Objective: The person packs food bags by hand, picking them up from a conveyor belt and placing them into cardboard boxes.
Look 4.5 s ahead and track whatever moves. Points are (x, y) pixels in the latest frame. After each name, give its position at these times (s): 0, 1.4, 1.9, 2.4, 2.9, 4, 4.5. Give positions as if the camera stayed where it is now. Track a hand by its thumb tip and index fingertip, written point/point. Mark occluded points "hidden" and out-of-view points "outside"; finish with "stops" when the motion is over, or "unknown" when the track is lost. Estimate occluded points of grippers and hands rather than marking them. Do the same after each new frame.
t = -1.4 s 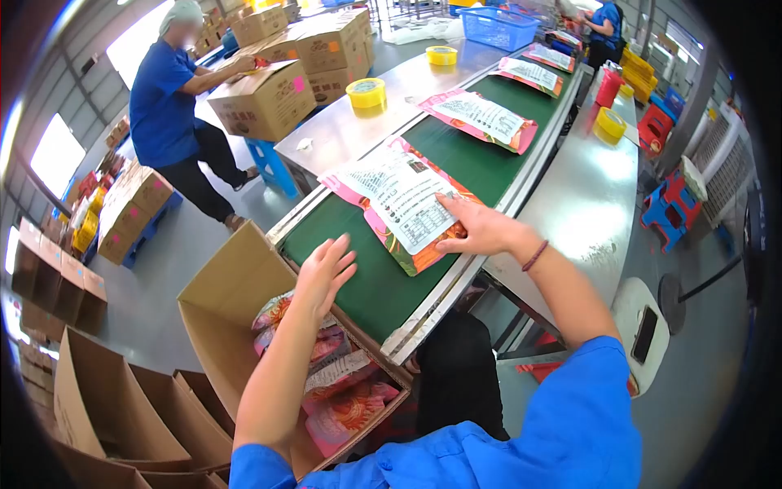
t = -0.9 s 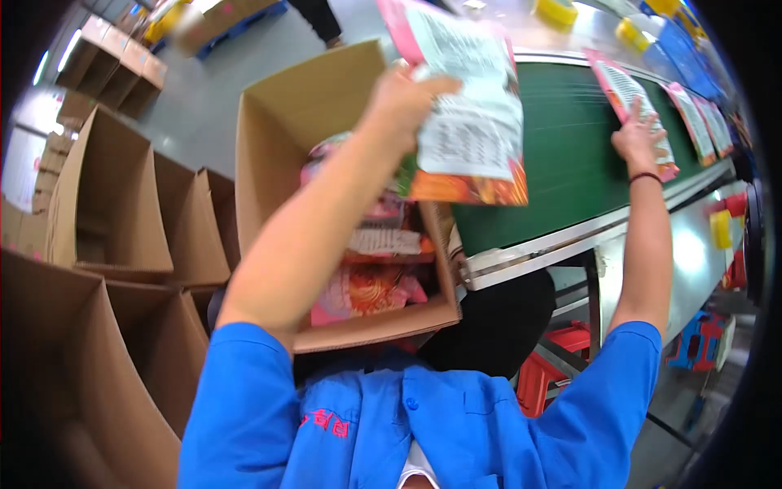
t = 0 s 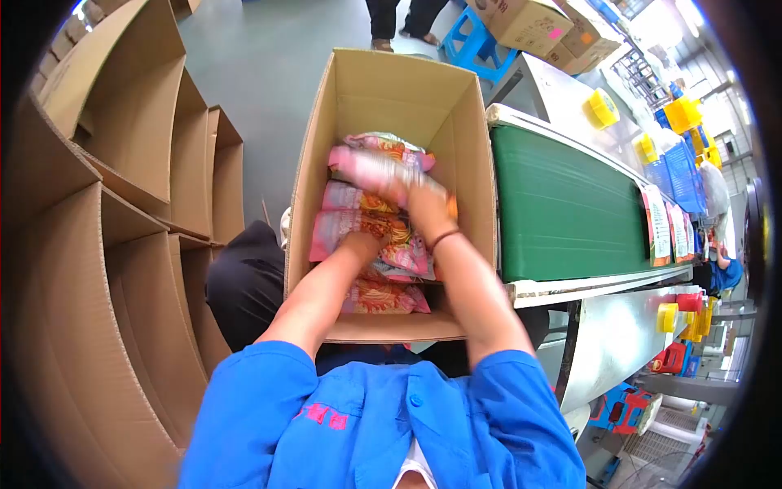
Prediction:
pink food bag: (367, 238) (399, 244) (418, 252) (453, 250) (486, 248) stops
pink food bag: (385, 177) (545, 218) stops
pink food bag: (656, 224) (656, 224) (656, 224) (656, 224) (595, 199) (472, 175) (502, 182)
pink food bag: (678, 232) (678, 232) (678, 232) (678, 232) (678, 232) (544, 96) (510, 155)
left hand: (370, 257)/(388, 241) (410, 257)/(413, 232) (437, 258)/(442, 232) (553, 235)/(545, 223) (661, 217)/(649, 215) (487, 189)/(489, 174) (558, 202)/(560, 198)

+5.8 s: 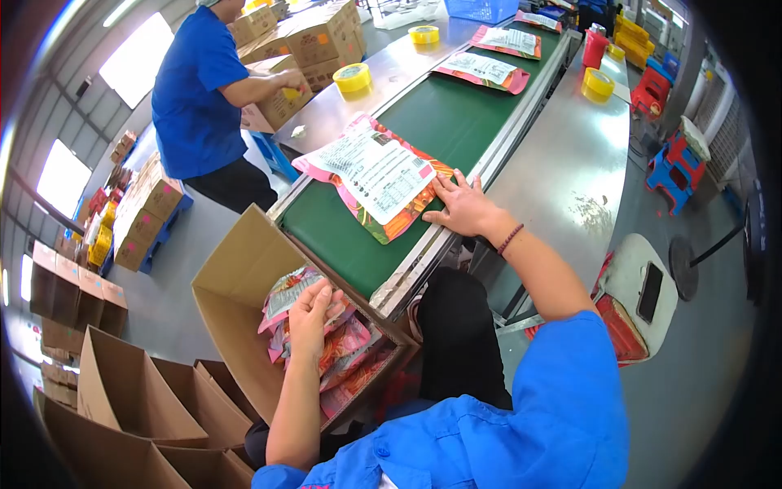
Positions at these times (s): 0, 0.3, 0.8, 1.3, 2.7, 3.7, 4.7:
pink food bag: (373, 175) (354, 201) (329, 246) (227, 244) (280, 289) (274, 285) (274, 285)
pink food bag: (480, 71) (480, 71) (480, 71) (411, 110) (262, 271) stops
pink food bag: (506, 42) (506, 42) (506, 42) (506, 42) (506, 42) (352, 169) (280, 272)
left hand: (325, 290)/(327, 282) (292, 252)/(291, 252) (291, 248)/(307, 250) (213, 267)/(210, 266) (274, 317)/(271, 305) (295, 270)/(291, 268) (273, 286)/(280, 274)
right hand: (425, 217)/(437, 175) (399, 228)/(406, 183) (418, 178)/(416, 138) (440, 136)/(424, 104) (226, 220)/(217, 199) (369, 194)/(380, 143) (375, 269)/(369, 248)

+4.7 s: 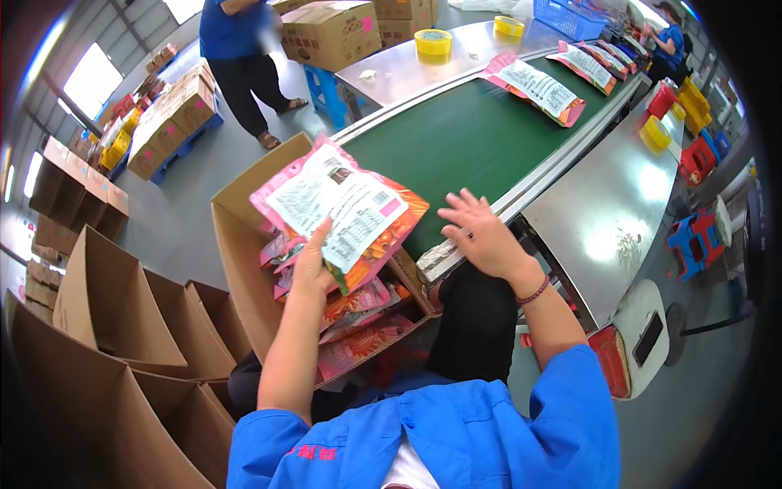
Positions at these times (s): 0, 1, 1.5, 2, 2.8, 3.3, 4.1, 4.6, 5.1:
pink food bag: (338, 210) (355, 329) (359, 323) (351, 339) (360, 344) stops
pink food bag: (534, 88) (478, 100) (257, 218) (337, 302) (353, 307) stops
pink food bag: (583, 67) (583, 67) (583, 67) (583, 67) (487, 105) (442, 139) (372, 188) (325, 283) (313, 299)
pink food bag: (604, 59) (604, 59) (604, 59) (604, 59) (604, 59) (604, 59) (500, 101) (412, 95) (317, 259)
left hand: (329, 222)/(335, 213) (332, 353)/(335, 339) (335, 351)/(333, 335) (334, 354)/(336, 338) (395, 251)/(393, 226) (388, 193)/(388, 191) (349, 187)/(344, 176) (316, 299)/(323, 292) (315, 309)/(318, 297)
right hand: (448, 235)/(445, 213) (479, 109)/(470, 85) (305, 231)/(297, 229) (369, 337)/(361, 325) (503, 135)/(502, 110) (465, 179)/(486, 126) (491, 116)/(485, 78) (412, 109)/(395, 77) (328, 264)/(323, 250)

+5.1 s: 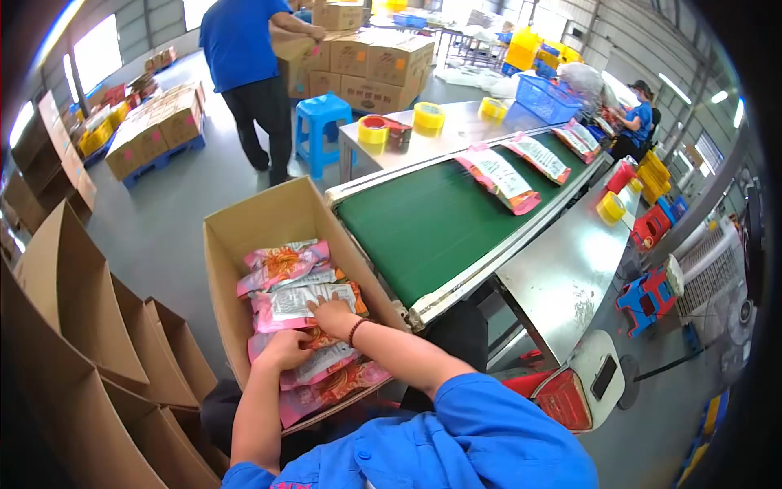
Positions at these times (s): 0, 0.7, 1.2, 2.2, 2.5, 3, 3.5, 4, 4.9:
pink food bag: (299, 340) (322, 330) stops
pink food bag: (497, 177) (479, 189) (444, 202) (274, 280) (274, 282) (275, 296) (285, 288) stops
pink food bag: (535, 158) (535, 158) (535, 158) (370, 127) (265, 227) (295, 259) stops
pink food bag: (577, 139) (577, 139) (577, 139) (577, 139) (577, 139) (577, 139) (577, 139) (496, 182) (422, 210)
left hand: (306, 348)/(308, 337) (322, 317)/(307, 337) (378, 218)/(377, 225) (286, 283)/(295, 268) (283, 302)/(291, 291) (297, 312)/(295, 290) (310, 317)/(298, 289) (320, 265)/(306, 246) (416, 204)/(411, 205)
right hand: (318, 309)/(314, 295) (461, 194)/(481, 173) (443, 264)/(446, 216) (386, 137)/(392, 128) (289, 246)/(286, 237) (333, 305)/(319, 293) (473, 152)/(476, 144) (485, 204)/(505, 177) (453, 210)/(457, 184)

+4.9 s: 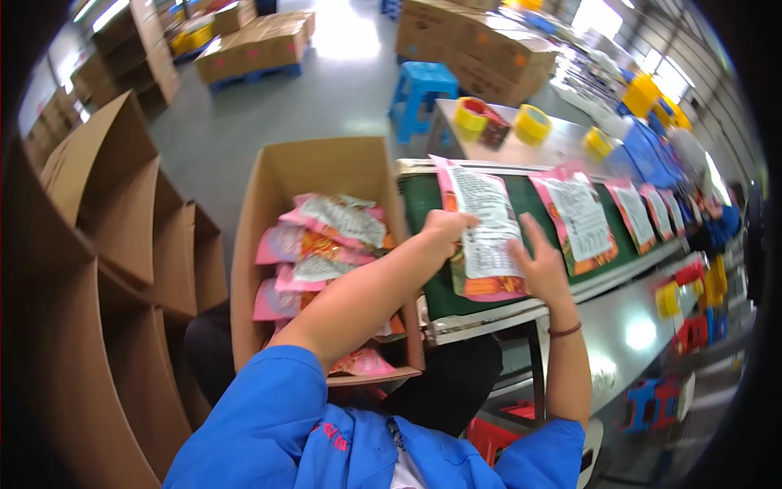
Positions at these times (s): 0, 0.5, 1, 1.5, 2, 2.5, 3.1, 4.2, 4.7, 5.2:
pink food bag: (480, 229) (363, 116) (319, 201) (304, 211) (312, 206) (339, 182) stops
pink food bag: (577, 220) (552, 203) (269, 115) (324, 174) (328, 169) (307, 163) (307, 163) hidden hidden hidden
pink food bag: (632, 214) (632, 214) (632, 214) (632, 214) (632, 214) (547, 180) (326, 235) (332, 232) stops
pink food bag: (656, 210) (656, 210) (656, 210) (656, 210) (656, 210) (656, 210) (656, 210) (656, 219) (668, 337) (665, 329)
pink food bag: hidden (650, 198) (650, 198) (650, 198) (650, 198) (650, 198) (650, 198) (650, 198) (650, 198) (581, 201)
open cardboard box: (325, 259) (325, 259) (325, 259) (325, 259) (325, 259) (325, 259) (343, 247) (337, 246) (336, 243) (328, 247)
left hand: (478, 218)/(474, 216) (328, 138)/(341, 122) (306, 212)/(313, 207) (306, 216)/(316, 210) (310, 211)/(318, 206) (306, 267)/(303, 233) (239, 264)/(241, 249) (238, 263)/(244, 262) (241, 264)/(242, 261) (235, 264)/(245, 259)
right hand: (511, 245)/(528, 217) (563, 213)/(566, 185) (341, 120)/(313, 100) (336, 199)/(339, 192) (340, 189)/(339, 182) (535, 195)/(554, 167) (327, 272)/(308, 236) (658, 254)/(679, 225) (621, 329)/(636, 322) (584, 222)/(604, 202)

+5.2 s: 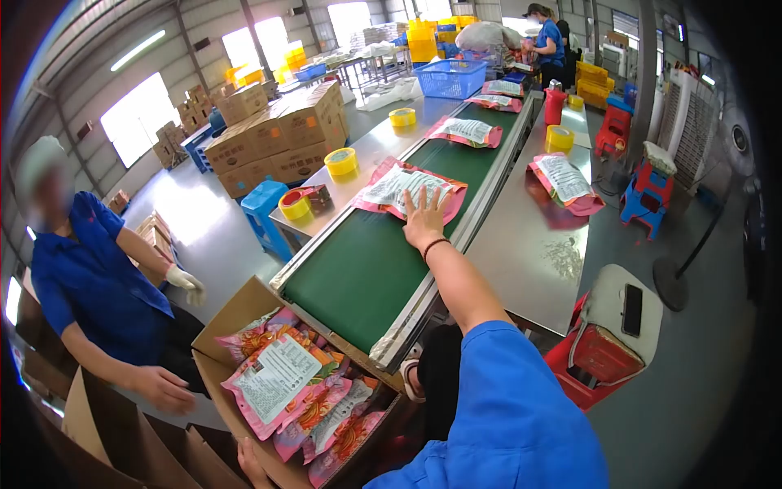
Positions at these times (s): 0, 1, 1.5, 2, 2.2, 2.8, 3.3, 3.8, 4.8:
pink food bag: (409, 192) (520, 226) (520, 244) stops
pink food bag: (466, 131) (466, 131) (466, 131) (466, 131) (466, 131) (364, 240) (391, 211) (407, 225) (301, 381)
open cardboard box: (297, 385) (254, 170) stops
open cardboard box: hidden hidden hidden hidden hidden (102, 334) (190, 365) (267, 385) (269, 383)
left hand: (244, 440)/(248, 434) (220, 453)/(214, 447) unknown
right hand: (406, 216)/(405, 188) (541, 222)/(541, 208) unknown

